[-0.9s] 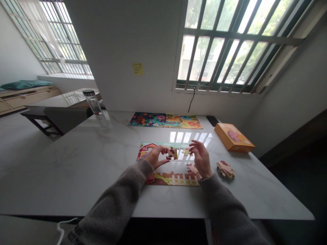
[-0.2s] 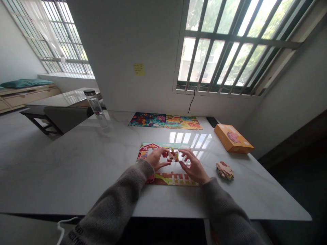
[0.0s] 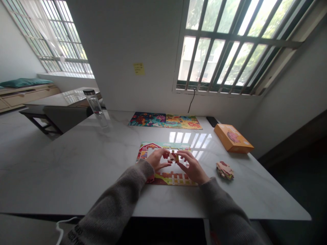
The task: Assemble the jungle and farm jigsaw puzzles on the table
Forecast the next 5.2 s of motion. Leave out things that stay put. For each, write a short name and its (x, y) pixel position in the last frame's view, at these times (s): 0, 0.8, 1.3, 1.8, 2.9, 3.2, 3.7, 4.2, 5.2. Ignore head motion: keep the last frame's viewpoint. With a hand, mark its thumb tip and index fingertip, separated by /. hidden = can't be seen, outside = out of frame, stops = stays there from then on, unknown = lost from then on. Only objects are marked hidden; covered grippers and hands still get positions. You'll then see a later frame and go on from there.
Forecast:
cream and brown puzzle piece with green edge: (173, 157) (188, 160) (188, 160) (190, 161) (190, 162) (190, 163) (189, 163) (188, 162) hidden
left hand: (171, 165)/(170, 154) (169, 162)/(171, 158) (182, 169)/(185, 161) (188, 165)/(191, 159) (193, 156)/(190, 148) (193, 161)/(190, 148) (192, 157)/(191, 149) (189, 154)/(190, 148) (155, 148)/(158, 145)
right hand: (179, 162)/(175, 154) (196, 162)/(189, 158) (195, 161)/(189, 158) (195, 162)/(190, 158) (192, 173)/(190, 167) (192, 173)/(191, 165) (191, 173)/(191, 165) (192, 174)/(189, 163) (182, 161)/(182, 151)

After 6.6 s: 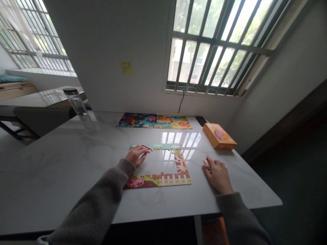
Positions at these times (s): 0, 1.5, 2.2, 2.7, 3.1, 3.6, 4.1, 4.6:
stack of jigsaw pieces: (207, 164) (154, 155) (156, 152) (158, 153) (165, 148) (187, 148) (184, 150) (187, 150)
cow-patterned puzzle piece: hidden hidden (153, 153) (152, 155) (146, 148) (149, 150) (151, 151) (155, 156)
left hand: (146, 153)/(150, 153) (151, 161)/(156, 152) (153, 155)/(151, 148) (150, 149)/(147, 152) (144, 144)/(140, 147) (146, 146)/(144, 149) (148, 147)/(145, 150) (152, 152)/(151, 152)
right hand: (205, 166)/(207, 157) (159, 158)/(156, 148) (156, 157)/(157, 149) (156, 160)/(157, 145) (166, 149)/(169, 138) (190, 145)/(190, 142) (186, 144)/(187, 138) (156, 155)/(156, 149)

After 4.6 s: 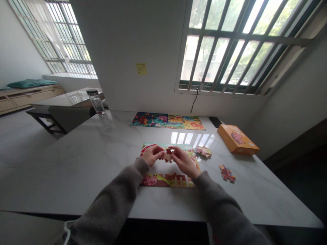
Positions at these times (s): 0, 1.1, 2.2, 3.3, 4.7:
cow-patterned puzzle piece: (168, 156) (170, 156) (169, 154) (182, 165) (188, 170)
left hand: (166, 152)/(164, 152) (168, 161)/(168, 152) (166, 153)/(166, 149) (167, 159)/(170, 158) (181, 182)/(187, 175)
right hand: (170, 155)/(169, 148) (171, 156)/(172, 152) (170, 156)/(172, 152) (190, 169)/(185, 162) (197, 168)/(192, 164)

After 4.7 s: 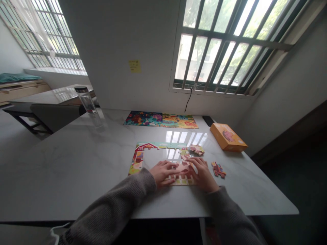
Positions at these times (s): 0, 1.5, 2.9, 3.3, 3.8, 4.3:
stack of jigsaw pieces: (196, 150) (196, 150) hidden (197, 153) (184, 150) (160, 150)
red barn puzzle piece: (219, 170) (170, 159) (165, 157) (160, 155) (159, 151) (153, 149)
red puzzle piece with orange and white stripes: hidden (164, 157) (162, 156) (160, 155) (157, 151) hidden
left hand: (175, 180)/(181, 173) (169, 159)/(167, 157) (167, 157)/(165, 154) (162, 156)/(161, 154) (159, 153)/(158, 150) (153, 149)/(155, 148)
right hand: (191, 166)/(186, 162) (174, 153)/(172, 151) unknown

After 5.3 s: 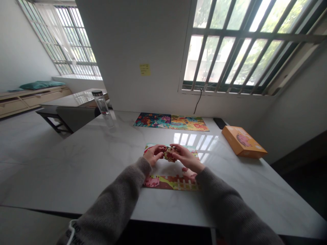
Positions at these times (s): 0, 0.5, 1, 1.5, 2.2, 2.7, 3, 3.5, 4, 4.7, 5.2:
stack of jigsaw pieces: (171, 154) (172, 138) stops
red barn puzzle piece: (156, 147) (153, 145) (155, 147) (163, 150) (170, 153) (177, 149) (175, 157) (172, 165) stops
red puzzle piece with orange and white stripes: hidden (152, 146) (154, 148) (162, 151) (167, 154) (164, 151) (163, 150) (165, 150) (169, 151) (169, 152) (164, 160)
left hand: (164, 154)/(166, 147) (155, 144)/(153, 141) (158, 146)/(156, 143) (164, 150)/(161, 146) (166, 151)/(164, 151) (164, 148)/(160, 149) (162, 146)/(158, 147) (165, 150)/(161, 144) (167, 152)/(164, 147) (166, 157)/(167, 146) (160, 165)/(162, 155)
right hand: (172, 154)/(170, 146) (169, 135)/(170, 135) (171, 136)/(170, 133) (169, 152)/(168, 143) (173, 153)/(172, 149) (181, 147)/(180, 149) (178, 153)/(176, 154) (176, 155)/(173, 150) (173, 157)/(172, 145) (174, 157)/(172, 145) (172, 162)/(168, 154)

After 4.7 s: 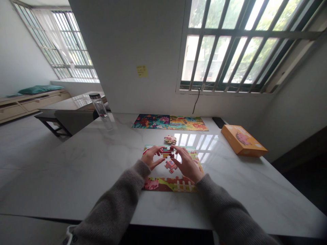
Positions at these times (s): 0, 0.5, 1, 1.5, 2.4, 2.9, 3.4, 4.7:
red barn puzzle piece: (171, 166) (171, 166) (172, 166) (176, 162) (166, 158) (164, 160) (162, 163) (152, 161)
red puzzle piece with orange and white stripes: (168, 153) (163, 162) (163, 163) (163, 163) (162, 167) (162, 167) (162, 167) hidden
left hand: (165, 158)/(166, 147) (160, 166)/(161, 156) (159, 167)/(160, 158) (159, 169)/(160, 159) (165, 164)/(163, 153) (147, 154)/(149, 152) (145, 158)/(145, 159) (143, 161)/(148, 161)
right hand: (173, 158)/(171, 146) (171, 163)/(167, 155) (171, 171)/(175, 162) (177, 161)/(179, 158) (171, 163)/(168, 156) (168, 167)/(166, 161) (167, 169)/(165, 164) (158, 167)/(154, 164)

